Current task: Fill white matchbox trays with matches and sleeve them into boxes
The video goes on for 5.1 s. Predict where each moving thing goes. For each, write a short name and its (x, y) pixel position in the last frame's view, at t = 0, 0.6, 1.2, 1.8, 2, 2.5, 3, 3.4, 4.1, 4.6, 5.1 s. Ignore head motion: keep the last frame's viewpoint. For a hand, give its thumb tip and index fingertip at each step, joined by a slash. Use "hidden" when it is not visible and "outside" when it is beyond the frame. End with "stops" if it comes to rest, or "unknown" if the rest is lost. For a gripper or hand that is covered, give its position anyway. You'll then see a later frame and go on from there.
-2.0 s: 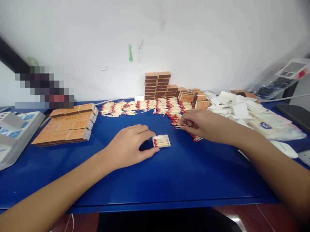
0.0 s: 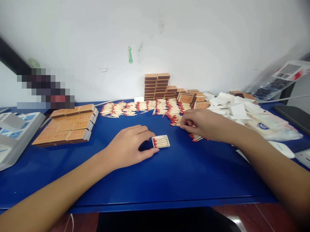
pinch of red-tipped matches: hidden hidden hidden (181, 127) (182, 128) (171, 130) (163, 139) hidden hidden hidden hidden
right hand: (183, 125)/(186, 129) (183, 125)/(185, 128) (184, 125)/(187, 129) (182, 125)/(185, 129) (182, 127)/(186, 131) (172, 130)/(176, 132) (165, 137)/(167, 138) (180, 123)/(181, 127) (177, 126)/(181, 130) (178, 126)/(183, 129) (177, 127)/(184, 131)

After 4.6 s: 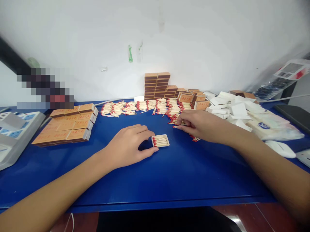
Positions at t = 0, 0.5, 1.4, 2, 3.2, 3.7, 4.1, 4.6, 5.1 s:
pinch of red-tipped matches: hidden hidden hidden (180, 125) (163, 138) hidden hidden hidden hidden
pinch of red-tipped matches: hidden hidden hidden hidden hidden hidden (180, 122) (174, 127) (173, 126)
right hand: (178, 125)/(183, 129) (177, 126)/(184, 130) (184, 118)/(188, 123) (181, 125)/(186, 129) (166, 137)/(167, 139) (184, 121)/(185, 124) (182, 122)/(184, 125) (176, 126)/(177, 128) (173, 126)/(175, 129)

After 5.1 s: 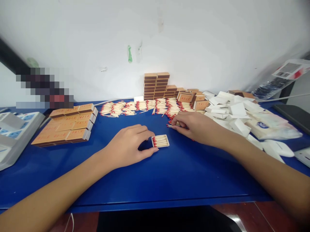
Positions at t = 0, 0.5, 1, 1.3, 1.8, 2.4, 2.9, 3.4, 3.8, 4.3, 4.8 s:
pinch of red-tipped matches: (172, 126) (166, 134) (162, 137) (162, 138) hidden hidden hidden hidden hidden hidden hidden
pinch of red-tipped matches: hidden hidden hidden hidden hidden (176, 124) (171, 130) (171, 135) (170, 136) (162, 138) (162, 139)
right hand: (172, 126)/(175, 128) (169, 133)/(172, 136) (165, 135)/(166, 138) (166, 137)/(168, 139) (175, 123)/(177, 126) (179, 123)/(182, 126) (175, 129)/(180, 132) (174, 135)/(181, 137) (174, 134)/(179, 138) (169, 137)/(170, 140) (170, 139)/(171, 142)

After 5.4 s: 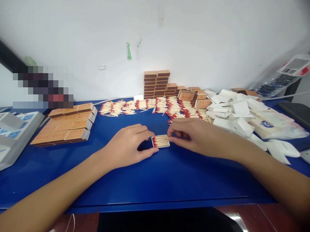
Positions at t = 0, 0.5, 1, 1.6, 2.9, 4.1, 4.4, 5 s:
pinch of red-tipped matches: hidden (176, 128) (175, 129) (161, 139) hidden hidden hidden hidden
pinch of red-tipped matches: hidden hidden hidden hidden (176, 124) (173, 127) (174, 127) (161, 137)
right hand: (170, 136)/(174, 139) (177, 127)/(181, 131) (176, 127)/(181, 131) (166, 138)/(167, 142) (179, 123)/(181, 126) (173, 126)/(176, 129) (175, 127)/(179, 129) (167, 136)/(169, 138)

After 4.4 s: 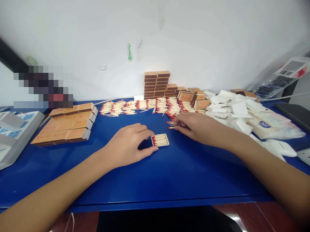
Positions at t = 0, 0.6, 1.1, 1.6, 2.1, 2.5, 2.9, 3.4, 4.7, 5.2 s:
white matchbox tray: (160, 140) (160, 140) (160, 140) (159, 140) (161, 141) (160, 141) (158, 140) (159, 141) (155, 137) (155, 138)
brown matchbox sleeve: (202, 104) (202, 104) (202, 104) (202, 104) (202, 104) (202, 104) (202, 104) (203, 101) (173, 130) (173, 131)
pinch of red-tipped matches: (174, 127) (161, 136) (160, 138) (160, 139) hidden hidden hidden hidden hidden hidden
left hand: (156, 147)/(155, 137) (156, 146)/(154, 138) (157, 146)/(155, 137) (156, 146)/(154, 137) (158, 148)/(156, 138) (156, 147)/(155, 137) (154, 148)/(152, 138) (154, 148)/(153, 138) (149, 143)/(148, 136) (151, 144)/(150, 135)
right hand: (175, 126)/(179, 129) (167, 135)/(169, 138) (166, 139)/(168, 142) (166, 140)/(168, 143) (163, 140)/(166, 141) (182, 115)/(187, 118) (202, 99)/(207, 98) (194, 104)/(206, 102) (167, 135)/(173, 129) (177, 136)/(176, 128)

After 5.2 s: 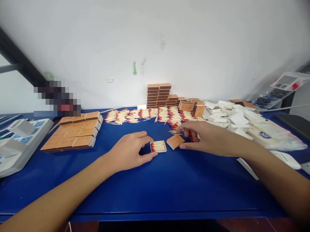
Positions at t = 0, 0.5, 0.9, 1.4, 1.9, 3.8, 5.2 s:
brown matchbox sleeve: (175, 141) (173, 141) (173, 139) (171, 139) (159, 146) hidden (60, 124)
left hand: (155, 153)/(154, 144) (156, 151)/(154, 144) (157, 149)/(154, 143) (158, 151)/(156, 141) (166, 164)/(159, 139) unknown
right hand: (180, 145)/(178, 137) (176, 148)/(175, 139) (174, 146)/(174, 139) (172, 147)/(169, 138) (163, 157)/(154, 128) (179, 136)/(172, 135) (186, 121)/(187, 125)

